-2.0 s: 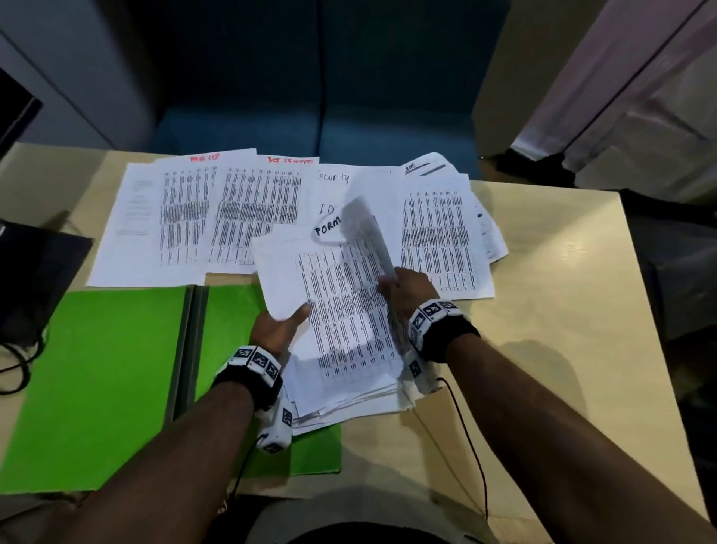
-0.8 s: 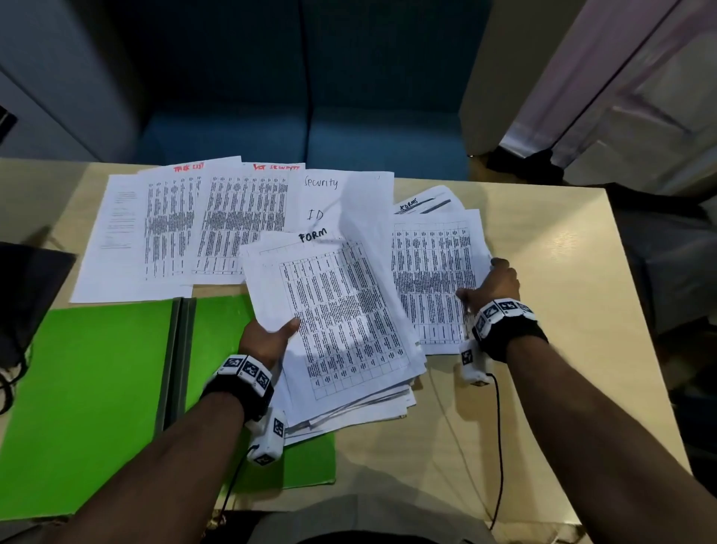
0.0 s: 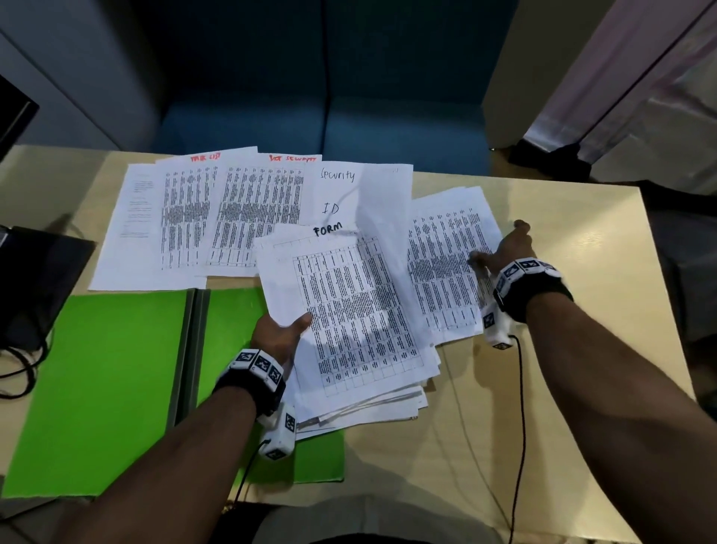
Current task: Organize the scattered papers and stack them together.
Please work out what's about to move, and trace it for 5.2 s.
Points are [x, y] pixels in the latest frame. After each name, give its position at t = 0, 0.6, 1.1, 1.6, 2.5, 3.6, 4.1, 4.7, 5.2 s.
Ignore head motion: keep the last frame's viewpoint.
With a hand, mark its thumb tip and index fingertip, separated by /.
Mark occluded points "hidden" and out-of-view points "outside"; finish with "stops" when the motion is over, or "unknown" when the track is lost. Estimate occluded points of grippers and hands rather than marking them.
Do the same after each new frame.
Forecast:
thick stack of white papers: [345, 323] [347, 324] [334, 328] [354, 324] [312, 335] [354, 331] [379, 343] [379, 344] [366, 321]
small bunch of printed forms: [450, 264] [539, 234] [390, 297] [370, 312] hidden hidden hidden hidden hidden
handwritten Security / ID / Access card sheet: [364, 209] [364, 209] [364, 209] [364, 209] [388, 219] [338, 348] [367, 338] [359, 349] [321, 326]
left hand: [311, 313]/[292, 303] [310, 314]/[291, 302] [309, 318]/[294, 307] [315, 307]/[311, 302] [268, 333]/[254, 321] [314, 317]/[298, 300] [349, 328]/[333, 301] [345, 328]/[333, 303] [324, 311]/[318, 290]
right hand: [471, 255]/[518, 228] [588, 240]/[600, 232] [428, 287]/[439, 289] [398, 297]/[422, 284] [423, 253]/[448, 236] [406, 326]/[427, 301] [447, 342]/[448, 300] [425, 324]/[463, 311] [390, 301]/[399, 308]

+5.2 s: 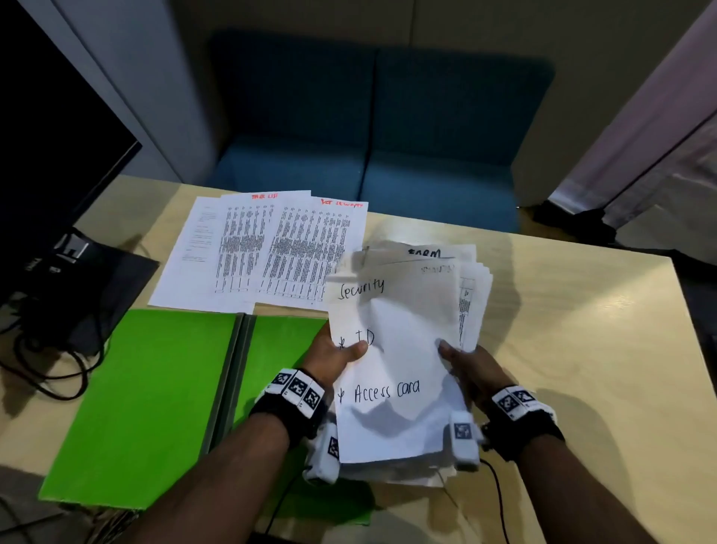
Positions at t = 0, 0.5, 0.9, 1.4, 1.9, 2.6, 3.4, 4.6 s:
thick stack of white papers: [403, 361] [432, 357] [423, 347] [424, 349] [423, 346] stops
handwritten Security / ID / Access card sheet: [397, 359] [426, 344] [417, 334] [415, 336] [413, 334] [410, 332] [417, 334] hidden
printed sheets with red headings: [262, 250] [262, 250] [268, 251] [266, 248] [259, 250] [224, 249] [246, 200] [431, 330]
left hand: [364, 347]/[359, 326] [311, 276]/[305, 258] [282, 277]/[242, 259] [270, 264]/[260, 266] [255, 262]/[207, 259] [204, 256]/[167, 255] [222, 230]/[216, 217] [391, 324]/[377, 322]
right hand: [430, 344]/[436, 352] [471, 340]/[474, 334] [461, 328]/[467, 333] [457, 331]/[466, 328] [458, 328]/[465, 331] [452, 326]/[462, 330] [457, 329]/[469, 324] [468, 350]/[496, 345]

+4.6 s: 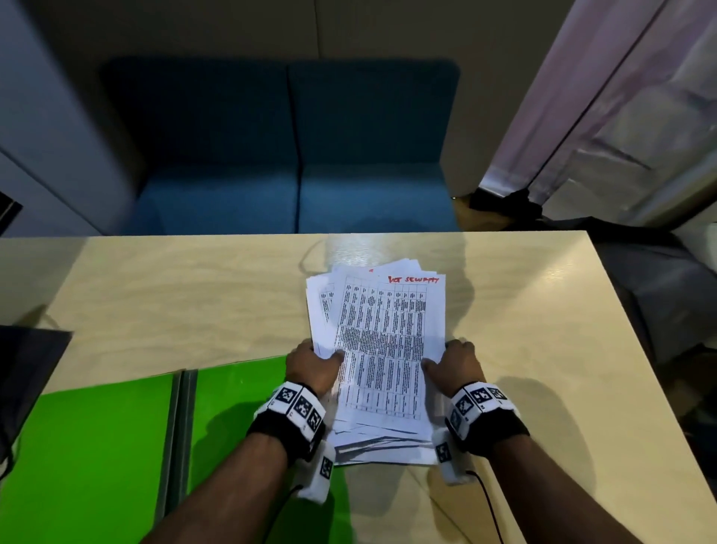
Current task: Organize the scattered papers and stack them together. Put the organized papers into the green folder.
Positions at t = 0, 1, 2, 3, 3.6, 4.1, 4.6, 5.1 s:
thick stack of white papers: [381, 359] [401, 288] [424, 304] [420, 304] [413, 294] [419, 285] [418, 280] [414, 271]
left hand: [343, 349]/[329, 349] [363, 317]/[356, 295] [388, 278]/[362, 232] [388, 263]/[375, 231] [386, 261]/[349, 233] [388, 290]/[367, 265] [382, 307]/[367, 286] [383, 260]/[339, 204]
right hand: [424, 358]/[450, 347] [450, 290]/[469, 272] [479, 279]/[506, 224] [475, 269]/[500, 228] [478, 260]/[478, 245] [481, 269]/[484, 266] [463, 297]/[480, 287] [485, 266]/[521, 228]

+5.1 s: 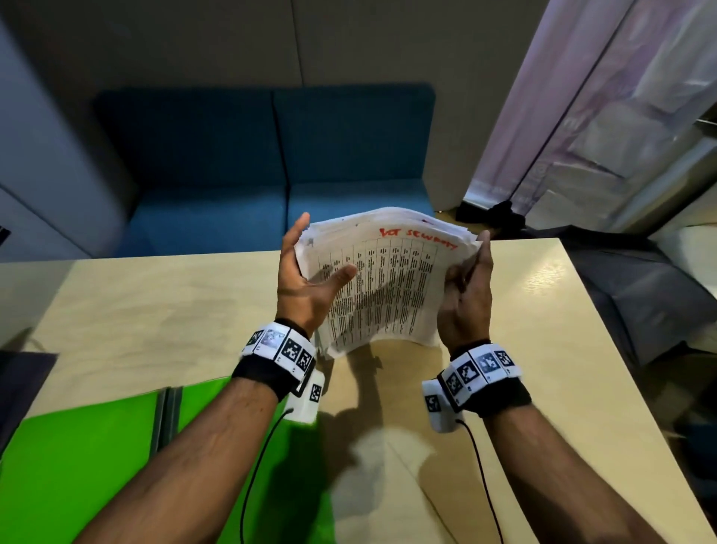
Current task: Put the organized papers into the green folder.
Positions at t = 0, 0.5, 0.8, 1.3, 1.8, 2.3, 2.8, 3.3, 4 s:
left hand: [354, 270]/[310, 219] [344, 251]/[309, 216] [347, 251]/[314, 216] [349, 259]/[297, 211] [358, 263]/[322, 212] [343, 239]/[338, 225] [328, 231]/[329, 213] [349, 264]/[344, 232] [355, 286]/[338, 266]
right hand: [453, 273]/[483, 237] [452, 269]/[486, 227] [438, 256]/[466, 228] [428, 255]/[454, 246] [429, 262]/[453, 205] [434, 260]/[471, 227] [426, 253]/[470, 209] [437, 248]/[443, 225] [441, 263]/[441, 258]

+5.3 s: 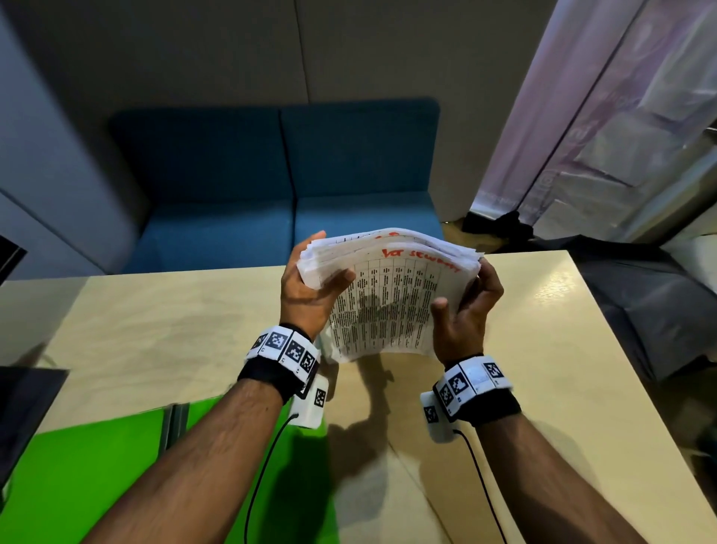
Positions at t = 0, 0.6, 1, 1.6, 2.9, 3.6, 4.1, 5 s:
thick stack of white papers: [387, 294] [387, 293] [388, 292] [293, 370] [311, 486] [309, 484] [309, 484] hidden
green folder: [168, 473] [168, 473] [168, 473] [168, 473] [168, 473] outside outside outside
left hand: [352, 270]/[322, 237] [355, 282]/[342, 275] [353, 291]/[345, 287] [249, 345]/[239, 343] [264, 521]/[248, 459] outside outside [253, 460]/[232, 457]
right hand: [440, 286]/[483, 259] [449, 269]/[457, 268] [447, 280]/[446, 283] [348, 347]/[356, 338] [359, 439]/[372, 438] [356, 449]/[381, 419] [358, 445]/[377, 432] [378, 431]/[383, 427]

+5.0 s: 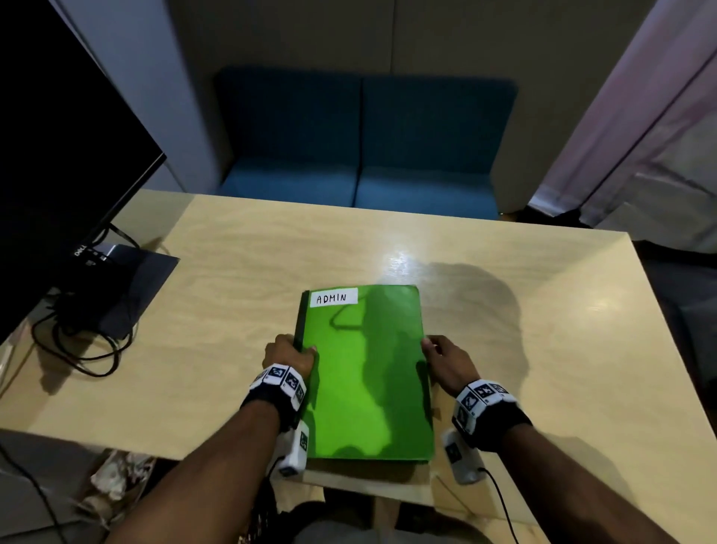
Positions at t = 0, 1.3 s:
green folder: [364, 372] [195, 343]
left hand: [316, 346]/[297, 343] [200, 362]/[183, 325]
right hand: [424, 338]/[426, 343] [249, 359]/[266, 355]

